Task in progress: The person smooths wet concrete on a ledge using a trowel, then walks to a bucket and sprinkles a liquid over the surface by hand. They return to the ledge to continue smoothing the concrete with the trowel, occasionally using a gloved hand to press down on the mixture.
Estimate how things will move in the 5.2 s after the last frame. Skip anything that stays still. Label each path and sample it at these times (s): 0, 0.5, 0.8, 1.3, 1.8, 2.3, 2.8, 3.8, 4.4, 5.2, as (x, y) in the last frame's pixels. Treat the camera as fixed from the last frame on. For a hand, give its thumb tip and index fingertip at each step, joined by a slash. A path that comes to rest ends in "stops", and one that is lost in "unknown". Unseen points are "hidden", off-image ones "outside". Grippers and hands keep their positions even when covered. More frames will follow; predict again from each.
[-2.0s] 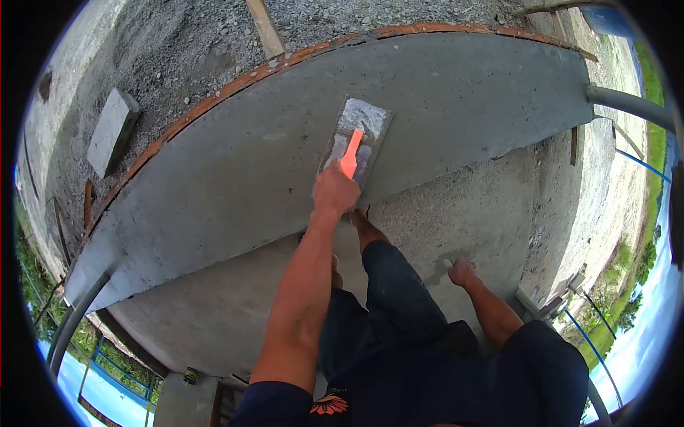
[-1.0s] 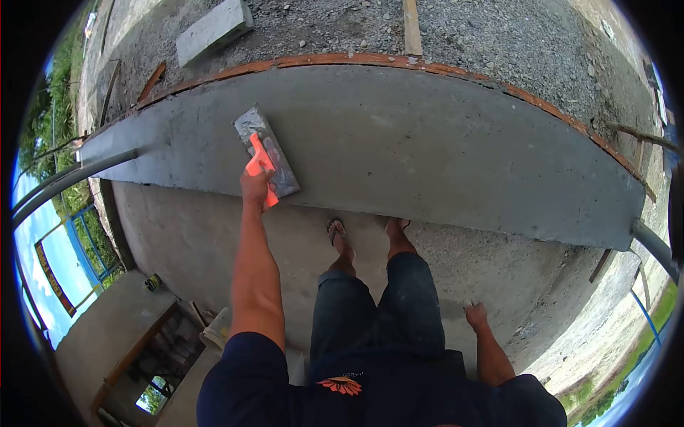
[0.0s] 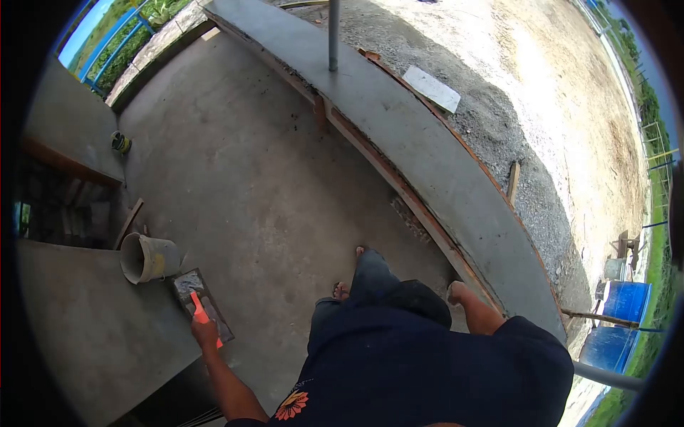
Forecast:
steel trowel with orange handle: (203, 309) (265, 373) (210, 348) (139, 304) (124, 272) (111, 257) (203, 145) (269, 251) (424, 404) (458, 425)
left hand: (215, 318)/(210, 314) (269, 378)/(265, 381) (217, 351)/(216, 352) (142, 308)/(143, 311) (124, 273)/(125, 277) (111, 249)/(116, 257) (200, 132)/(207, 134) (288, 282)/(301, 269) (411, 410)/(421, 402) outside/(461, 421)
right hand: (450, 301)/(453, 296) (345, 176)/(341, 178) (217, 139)/(218, 135) (233, 167)/(236, 170) (167, 127)/(172, 124) (135, 140)/(137, 139) (118, 189)/(119, 187) (238, 390)/(241, 389) (239, 384)/(239, 382) outside

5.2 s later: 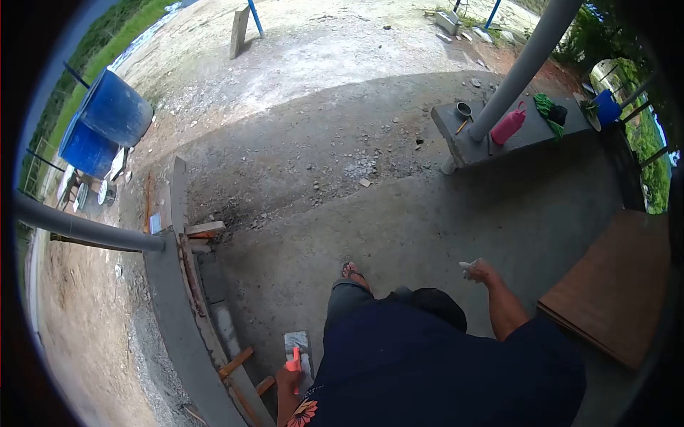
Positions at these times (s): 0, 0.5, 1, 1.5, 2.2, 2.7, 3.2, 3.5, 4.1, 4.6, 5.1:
steel trowel with orange handle: (298, 360) (227, 267) (212, 228) (137, 172) (129, 167) (98, 175) (113, 158) (110, 159) (117, 139) (149, 97) (179, 76)
round white-stained basin: (105, 192) (105, 192) (105, 192) (105, 192) (105, 192) (105, 192) (105, 193) (105, 193) (110, 176) (135, 122) (168, 99)
left hand: (302, 366)/(293, 364) (233, 275)/(226, 280) (213, 230)/(210, 241) (137, 170)/(138, 179) (127, 166)/(130, 168) (96, 173)/(99, 172) (108, 158)/(112, 156) (106, 158)/(109, 154) (117, 134)/(118, 140) (140, 106)/(151, 104) (172, 85)/(176, 87)
right hand: (464, 277)/(466, 276) (398, 190)/(399, 191) (274, 102)/(280, 103) (236, 90)/(237, 92) (148, 98)/(150, 99) (119, 149)/(121, 150) (107, 187)/(110, 187) (109, 187)/(109, 188) (110, 163)/(112, 165) (130, 127)/(132, 129) (156, 113)/(158, 119)

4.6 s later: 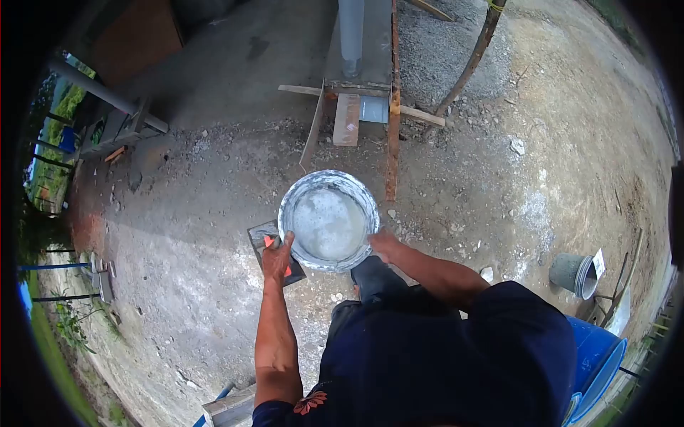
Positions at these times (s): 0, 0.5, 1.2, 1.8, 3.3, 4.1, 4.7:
steel trowel with orange handle: (270, 250) (196, 227) (182, 104) (237, 28) outside outside outside
round white-stained basin: (328, 220) (221, 187) (216, 87) (265, 29) outside outside outside
left hand: (293, 235)/(281, 240) (212, 219)/(213, 215) (196, 108)/(198, 102) (242, 36)/(248, 33) outside outside outside
right hand: (365, 239)/(366, 238) (250, 176)/(259, 176) (227, 85)/(230, 81) outside outside outside outside

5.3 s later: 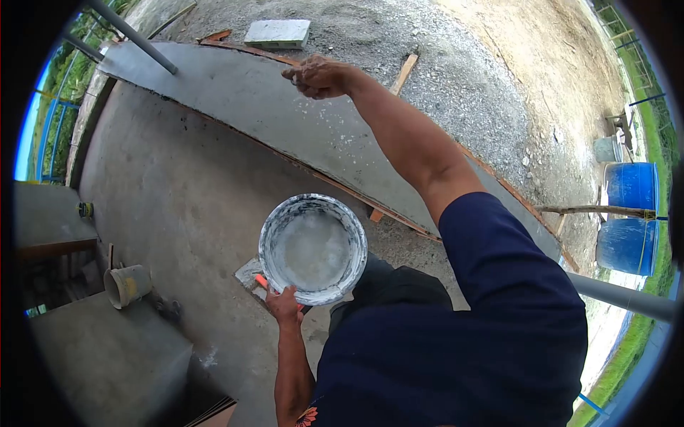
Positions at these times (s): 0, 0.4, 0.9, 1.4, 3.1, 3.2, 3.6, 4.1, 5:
steel trowel with orange handle: (259, 282) (237, 267) (233, 223) (201, 195) (480, 197) (494, 201) (530, 209) (532, 199) (524, 308)
round white-stained basin: (313, 249) (287, 231) (287, 189) (261, 176) (495, 253) (504, 258) (528, 269) (529, 261) (514, 352)
left hand: (291, 288)/(279, 271) (269, 269)/(258, 256) (263, 224)/(254, 211) (229, 200)/(226, 187) (482, 242)/(478, 227) (496, 245)/(492, 230) (529, 251)/(527, 238) (532, 237)/(530, 226) (520, 326)/(518, 316)
right hand: (291, 85)/(291, 87) (270, 152)/(265, 147) (238, 151)/(248, 154) (200, 48)/(193, 42) (603, 225)/(599, 228) (607, 235)/(608, 234) (520, 264)/(517, 264) (619, 243)/(625, 241) (513, 377)/(509, 374)

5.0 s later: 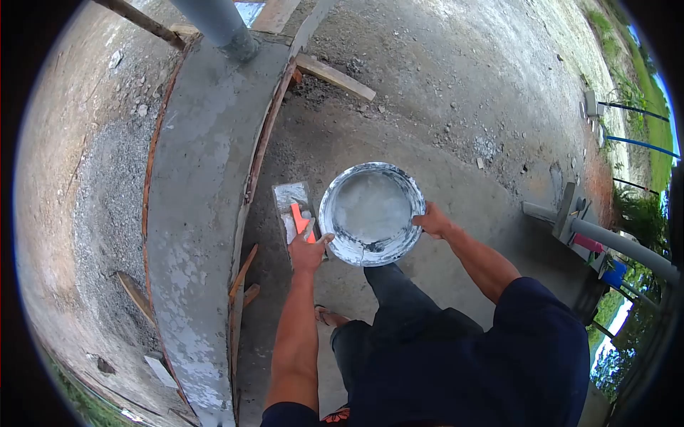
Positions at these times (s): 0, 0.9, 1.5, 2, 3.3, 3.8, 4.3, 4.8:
steel trowel with orange handle: (298, 219) (301, 317) (366, 400) (371, 379) (348, 349) (367, 374) (403, 379) (391, 406)
round white-stained basin: (372, 213) (348, 148) (346, 149) (346, 149) (346, 149) (346, 149) (346, 149) hidden
left hand: (323, 238)/(310, 228) (319, 328)/(300, 324) (377, 401)/(371, 401) (377, 379)/(373, 377) (360, 356)/(351, 355) (381, 375)/(378, 376) (412, 381)/(407, 379) (398, 406)/(395, 405)
right hand: (413, 222)/(409, 211) (373, 167)/(372, 163) (209, 410)/(215, 418) (332, 192)/(332, 186) (308, 177)/(319, 183) (196, 342)/(206, 341) (208, 366)/(196, 360) (233, 413)/(219, 404)

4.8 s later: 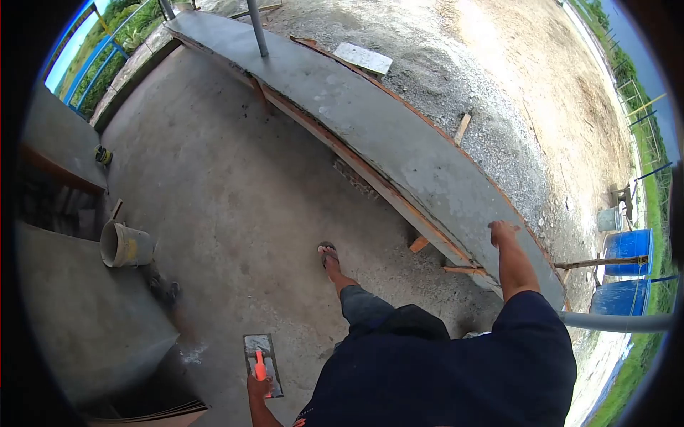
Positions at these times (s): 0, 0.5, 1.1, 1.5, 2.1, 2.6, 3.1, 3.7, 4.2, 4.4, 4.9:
steel trowel with orange handle: (262, 366) (215, 334) (118, 255) (124, 243) (107, 229) (80, 225) (73, 214) (85, 201) (106, 156) (120, 127) (136, 122)
left hand: (269, 379)/(265, 372) (221, 338)/(220, 331) (119, 262)/(119, 260) (122, 243)/(124, 249) (105, 226)/(109, 231) (83, 229)/(86, 234) (80, 218)/(83, 222) (83, 197)/(86, 201) (103, 152)/(107, 154) (115, 128)/(120, 126) (130, 123)/(137, 120)
right hand: (492, 231)/(492, 220) (302, 81)/(301, 80) (255, 70)/(263, 66) (180, 107)/(182, 110) (96, 147)/(98, 147) (73, 200)/(74, 200) (84, 218)/(85, 220) (73, 220)/(75, 221) (66, 224)/(66, 224) (80, 228)/(79, 226) (118, 238)/(117, 238)

